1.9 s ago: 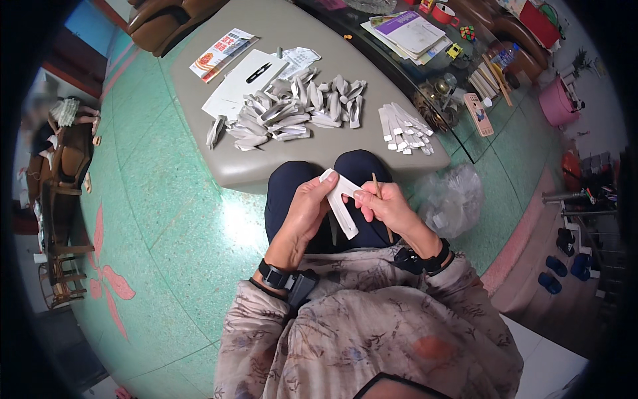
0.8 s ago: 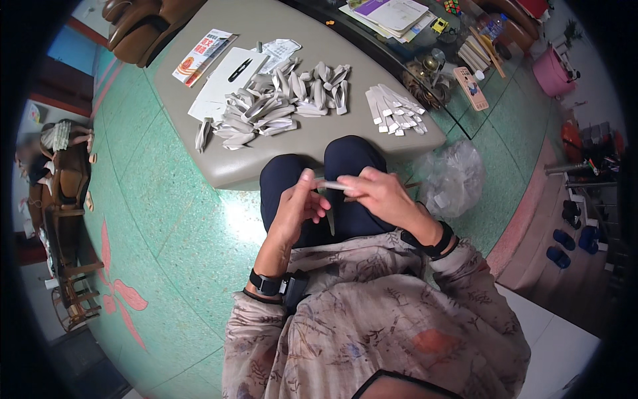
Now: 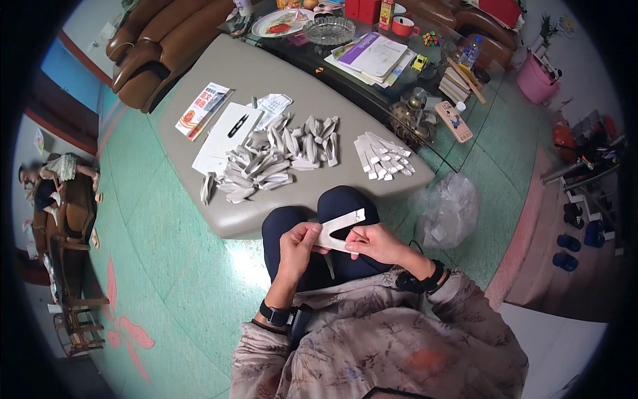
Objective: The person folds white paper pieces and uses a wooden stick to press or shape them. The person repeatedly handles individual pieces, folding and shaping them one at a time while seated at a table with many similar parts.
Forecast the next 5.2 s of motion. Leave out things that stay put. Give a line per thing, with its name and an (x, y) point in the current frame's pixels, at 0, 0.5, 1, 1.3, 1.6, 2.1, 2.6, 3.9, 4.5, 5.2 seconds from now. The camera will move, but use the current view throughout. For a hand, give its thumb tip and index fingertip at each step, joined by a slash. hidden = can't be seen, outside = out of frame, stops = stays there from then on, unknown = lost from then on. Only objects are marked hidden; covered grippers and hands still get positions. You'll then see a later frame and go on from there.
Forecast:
white V-shaped piece: (332, 229) (367, 151) stops
white V-shaped piece: (332, 150) (332, 150) (332, 150) (347, 145) (338, 165) (317, 212) (326, 214) (320, 231) (311, 227) (317, 229)
thin wooden stick: hidden hidden (336, 153) (348, 149) (328, 198) (330, 214) (335, 223) (326, 234) (319, 235) (326, 231)
left hand: (316, 224)/(323, 225) (306, 219)/(311, 220) (312, 223)/(317, 222) (315, 216)/(317, 212) (316, 210)/(309, 197) (310, 214)/(305, 205) (310, 219)/(314, 214) (314, 230)/(308, 226) (307, 226)/(307, 218) (319, 231)/(314, 221)
right hand: (349, 242)/(350, 244) (365, 164)/(369, 168) (338, 157)/(346, 155) (345, 153)/(350, 147) (325, 199)/(319, 190) (324, 214)/(325, 206) (338, 225)/(344, 224) (325, 234)/(331, 242) (325, 236)/(331, 243) (328, 229)/(331, 228)

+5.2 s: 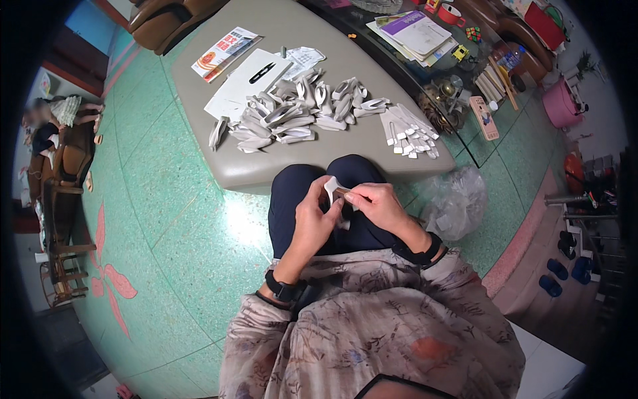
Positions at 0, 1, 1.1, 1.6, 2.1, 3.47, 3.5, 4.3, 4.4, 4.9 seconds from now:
white V-shaped piece: (336, 194) (340, 204) (343, 197) (338, 198) (338, 193) (342, 205) (342, 205) (333, 211) (337, 203) (339, 194)
left hand: (339, 197)/(336, 185) (334, 192)/(337, 191) (339, 192)/(341, 186) (324, 183)/(328, 185) (320, 181)/(323, 187) (326, 190)/(331, 194) (327, 190)/(331, 193) (342, 196)/(339, 191) (344, 203)/(341, 190) (337, 199)/(335, 188)
right hand: (349, 196)/(352, 196) (348, 205)/(352, 204) (351, 201)/(355, 201) (344, 204)/(353, 204) (352, 197)/(354, 197) (348, 202)/(352, 207) (348, 203)/(353, 206) (347, 211)/(353, 212) (349, 207)/(354, 209) (350, 204)/(356, 207)

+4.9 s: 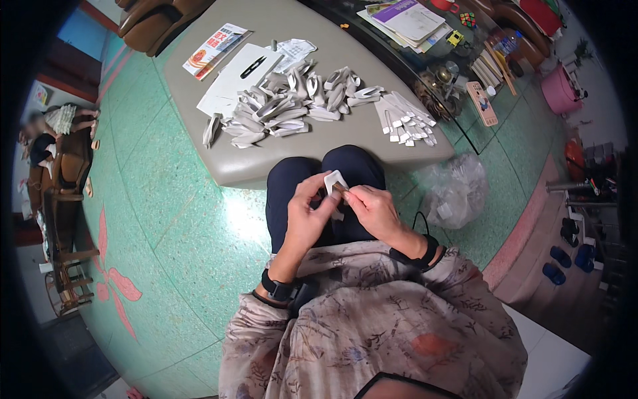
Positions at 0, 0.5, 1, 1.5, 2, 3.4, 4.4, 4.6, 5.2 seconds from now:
white V-shaped piece: (335, 186) (337, 192) (333, 186) (334, 186) (339, 190) (340, 199) (345, 208) (347, 209) (352, 211)
thin wooden stick: (345, 192) (342, 196) (344, 195) (341, 194) (345, 191) (346, 197) (377, 198) stops
left hand: (332, 191)/(330, 180) (321, 181)/(329, 181) (331, 191)/(330, 181) (337, 189)/(338, 181) (323, 179)/(327, 180) (326, 184)/(331, 183) (333, 191)/(335, 192) (337, 192)/(337, 194) (342, 199)/(342, 197)

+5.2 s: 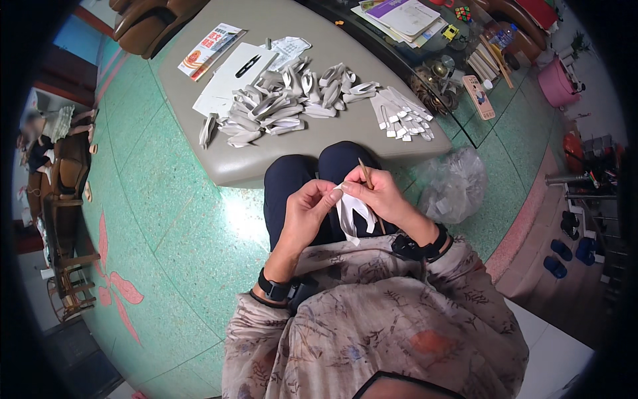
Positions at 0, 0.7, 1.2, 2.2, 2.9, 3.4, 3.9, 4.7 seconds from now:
white V-shaped piece: (349, 207) (351, 215) (350, 208) (351, 226) (356, 215) (354, 215) (340, 221) (339, 223)
thin wooden stick: (372, 193) (382, 203) (376, 201) (396, 204) (386, 199) hidden hidden hidden
left hand: (338, 196)/(338, 193) (337, 194)/(341, 197) (331, 189)/(331, 194) (331, 218)/(335, 215) (337, 211)/(338, 211) (338, 208)/(340, 202) (340, 205)/(340, 200) (345, 209)/(341, 206)
right hand: (346, 188)/(346, 190) (359, 203)/(358, 197) (367, 196)/(366, 191) (368, 214)/(362, 207) (366, 211)/(371, 198) (367, 200)/(372, 200) (360, 199)/(366, 201) (358, 207)/(363, 204)

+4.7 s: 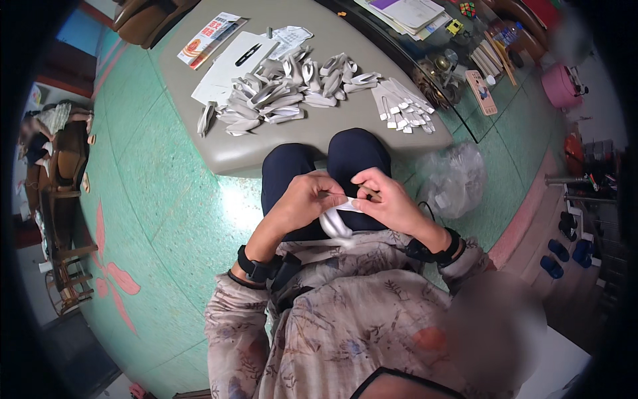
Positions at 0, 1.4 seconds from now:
white V-shaped piece: (338, 213) (357, 187)
left hand: (344, 199)/(340, 196) (333, 188)/(337, 183)
right hand: (357, 198)/(362, 194) (365, 172)/(364, 176)

